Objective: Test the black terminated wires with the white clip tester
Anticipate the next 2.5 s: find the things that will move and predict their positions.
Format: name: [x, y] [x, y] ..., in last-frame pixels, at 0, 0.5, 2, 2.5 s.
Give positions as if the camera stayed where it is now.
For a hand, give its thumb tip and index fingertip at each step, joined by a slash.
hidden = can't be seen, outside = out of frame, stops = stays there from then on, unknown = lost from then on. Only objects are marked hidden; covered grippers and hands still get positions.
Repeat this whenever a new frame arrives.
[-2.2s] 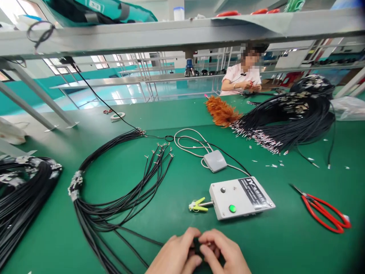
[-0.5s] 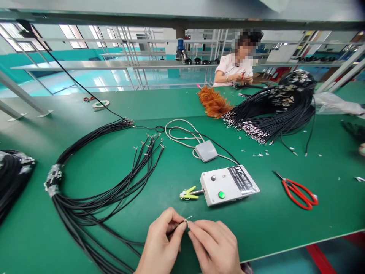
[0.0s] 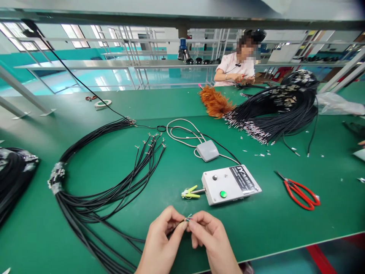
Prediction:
black terminated wire: [136, 240] [134, 240] [126, 242] [129, 238]
left hand: [191, 220]/[184, 228] [196, 224]/[193, 226] [178, 194]/[177, 202] [181, 193]/[179, 200]
right hand: [189, 221]/[189, 227] [185, 224]/[189, 230] [195, 190]/[195, 196] [193, 197]/[193, 192]

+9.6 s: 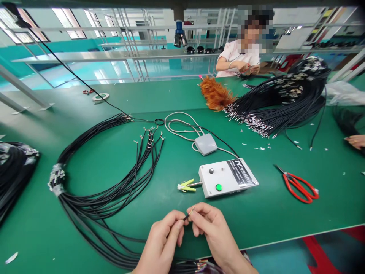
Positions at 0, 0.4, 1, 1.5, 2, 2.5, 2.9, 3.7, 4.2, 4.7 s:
black terminated wire: [135, 240] [131, 240] [131, 240] [125, 235] [130, 234] [132, 235] [129, 236] [129, 238] [134, 243] [129, 252]
left hand: [185, 220]/[186, 233] [183, 216]/[183, 227] [182, 220]/[184, 230] [173, 214]/[175, 226] [182, 220]/[181, 222] [185, 221]/[185, 222] [182, 214]/[181, 218] [178, 214]/[178, 218] [184, 212]/[183, 216] [180, 211]/[182, 222]
right hand: [188, 212]/[187, 215] [196, 207]/[191, 209] [186, 213]/[185, 213] [179, 211]/[176, 215] [182, 219]/[183, 228] [187, 216]/[187, 225] [184, 218]/[184, 231] [184, 214]/[186, 227] [187, 215]/[188, 225] [189, 215]/[188, 207]

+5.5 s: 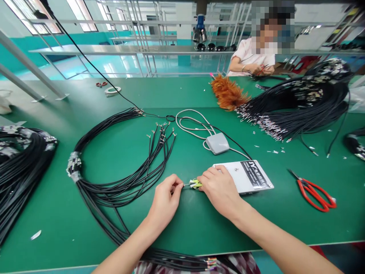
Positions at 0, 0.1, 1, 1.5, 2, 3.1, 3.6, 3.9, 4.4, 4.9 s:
black terminated wire: [124, 226] [124, 225] [124, 224] [122, 221] [140, 152] [173, 168] stops
black terminated wire: hidden hidden hidden hidden hidden [199, 235] [198, 229] [194, 227] [154, 238] [149, 239]
left hand: [182, 184]/[183, 191] [185, 183]/[186, 190] [188, 182]/[188, 189] [185, 183]/[185, 189] [133, 135]/[131, 139] [195, 233]/[195, 243] [207, 230]/[208, 239] [206, 226]/[208, 236] [205, 221]/[204, 220] [199, 217]/[198, 221]
right hand: [201, 182]/[201, 185] [201, 182]/[201, 187] [208, 186]/[207, 178] [241, 198]/[234, 201] [238, 224]/[230, 218] [224, 220]/[212, 224] [221, 218]/[214, 219] [215, 223]/[211, 223] [206, 218]/[203, 223] [204, 219]/[205, 228]

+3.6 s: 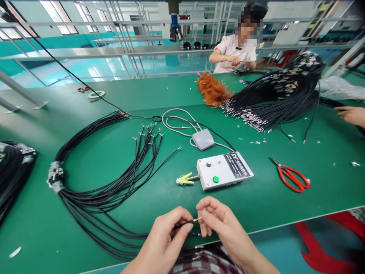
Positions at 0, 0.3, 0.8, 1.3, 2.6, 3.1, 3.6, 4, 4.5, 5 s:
black terminated wire: [184, 224] [180, 223] [139, 238] [135, 240] [110, 228] [111, 226] [106, 229] [127, 160] [156, 181] [156, 181]
black terminated wire: hidden hidden hidden hidden hidden hidden hidden hidden [187, 252] [189, 221]
left hand: [191, 223]/[193, 232] [190, 220]/[192, 229] [187, 215]/[189, 214] [184, 212]/[183, 216] [173, 180]/[172, 186] [174, 180]/[174, 185] [170, 181]/[169, 186] [104, 143]/[111, 145] [179, 251]/[182, 257] [186, 222]/[188, 231]
right hand: [202, 210]/[198, 212] [197, 215]/[195, 216] [189, 212]/[188, 218] [189, 213]/[190, 222] [191, 178]/[192, 182] [216, 182]/[212, 178] [223, 189]/[220, 194] [216, 212]/[211, 212] [212, 216]/[205, 213] [193, 223]/[193, 227]

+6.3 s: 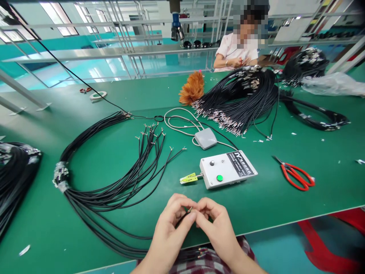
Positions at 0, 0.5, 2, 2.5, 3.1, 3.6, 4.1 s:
black terminated wire: [184, 216] [181, 213] [173, 183] [172, 182] [174, 182] [167, 183] hidden
left hand: [195, 211]/[196, 210] [182, 209]/[186, 217] [178, 180]/[178, 186] [178, 179]/[178, 186] [177, 179]/[179, 186] [173, 182]/[174, 188] [158, 191]/[157, 195]
right hand: [191, 212]/[194, 219] [192, 212]/[192, 212] [192, 184]/[191, 176] [193, 176]/[193, 179] [213, 179]/[209, 173] [224, 189]/[221, 193] [221, 212]/[214, 210]

